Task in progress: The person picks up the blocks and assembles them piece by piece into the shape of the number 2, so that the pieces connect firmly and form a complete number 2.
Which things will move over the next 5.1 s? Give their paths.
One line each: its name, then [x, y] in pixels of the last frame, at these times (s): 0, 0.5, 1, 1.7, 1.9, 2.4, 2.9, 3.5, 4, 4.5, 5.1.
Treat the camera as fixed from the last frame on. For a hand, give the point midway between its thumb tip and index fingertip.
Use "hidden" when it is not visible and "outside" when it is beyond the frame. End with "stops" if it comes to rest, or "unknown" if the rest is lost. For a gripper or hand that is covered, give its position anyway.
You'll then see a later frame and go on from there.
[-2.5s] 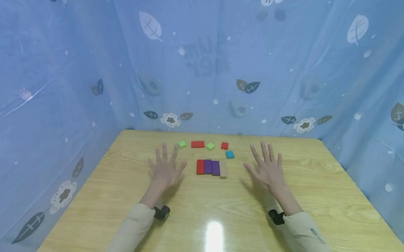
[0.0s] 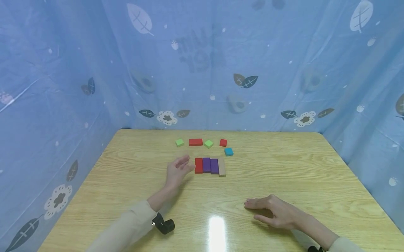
red rectangular block: [199, 165] [199, 165] [199, 165] [199, 164] [198, 164] [196, 164] [196, 164] [190, 167] [194, 176] [202, 188] [209, 201]
left hand: [192, 161] [196, 167] [197, 169] [199, 166] [198, 166] [197, 167] [196, 168] [188, 171] [192, 180] [199, 191] [206, 204]

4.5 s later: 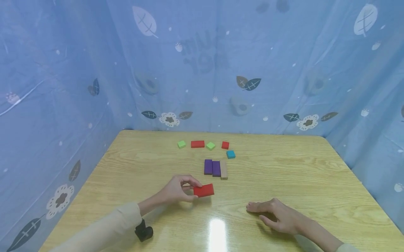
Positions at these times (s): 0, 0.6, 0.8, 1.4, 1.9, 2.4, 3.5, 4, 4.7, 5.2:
red rectangular block: [204, 190] [211, 203] [213, 207] [217, 210] [218, 215] stops
left hand: [200, 194] [207, 207] [209, 210] [214, 213] [215, 218] stops

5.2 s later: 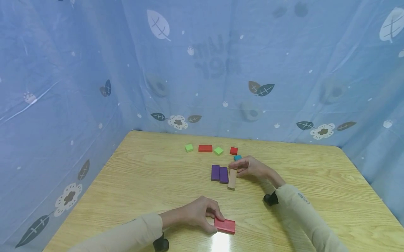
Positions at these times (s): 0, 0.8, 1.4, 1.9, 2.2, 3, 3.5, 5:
plain wooden block: [232, 179] [236, 183] [245, 186] [256, 201] [259, 211] [255, 223] [250, 225] [248, 228]
right hand: [235, 172] [242, 181] [254, 188] [266, 205] [269, 215] [266, 227] [261, 229] [247, 228]

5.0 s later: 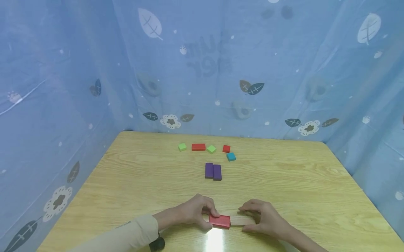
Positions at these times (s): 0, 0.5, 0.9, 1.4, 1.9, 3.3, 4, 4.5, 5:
purple rectangular block: [209, 171] [209, 171] [209, 171] [209, 171] [209, 171] [210, 170] [203, 166] [201, 177] [199, 184]
left hand: [216, 225] [216, 225] [216, 224] [217, 225] [205, 153] [211, 170] [205, 167] [202, 177] [200, 185]
right hand: [241, 223] [228, 224] stops

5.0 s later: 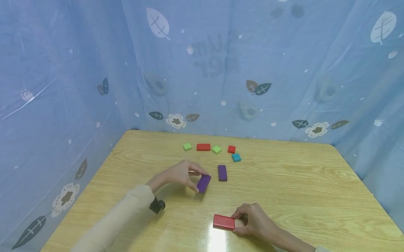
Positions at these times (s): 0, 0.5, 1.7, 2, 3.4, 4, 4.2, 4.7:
purple rectangular block: [204, 184] [214, 201] [223, 205] stops
left hand: [205, 185] [216, 202] [224, 206] [225, 206] [222, 218] stops
right hand: [233, 228] [233, 227] [233, 228] [233, 228] [232, 227] [244, 165] [238, 160] [227, 169]

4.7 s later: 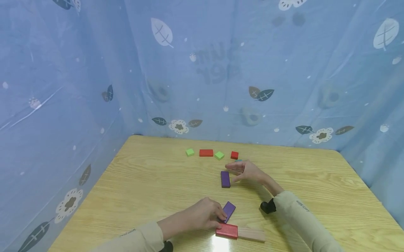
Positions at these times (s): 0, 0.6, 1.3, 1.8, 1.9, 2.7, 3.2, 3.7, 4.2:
purple rectangular block: [225, 179] [225, 178] [235, 182] [236, 190] [236, 190] [233, 194] stops
right hand: [230, 174] [228, 177] [238, 181] [239, 192] [239, 193] [235, 197] [236, 198] [237, 195] [258, 181]

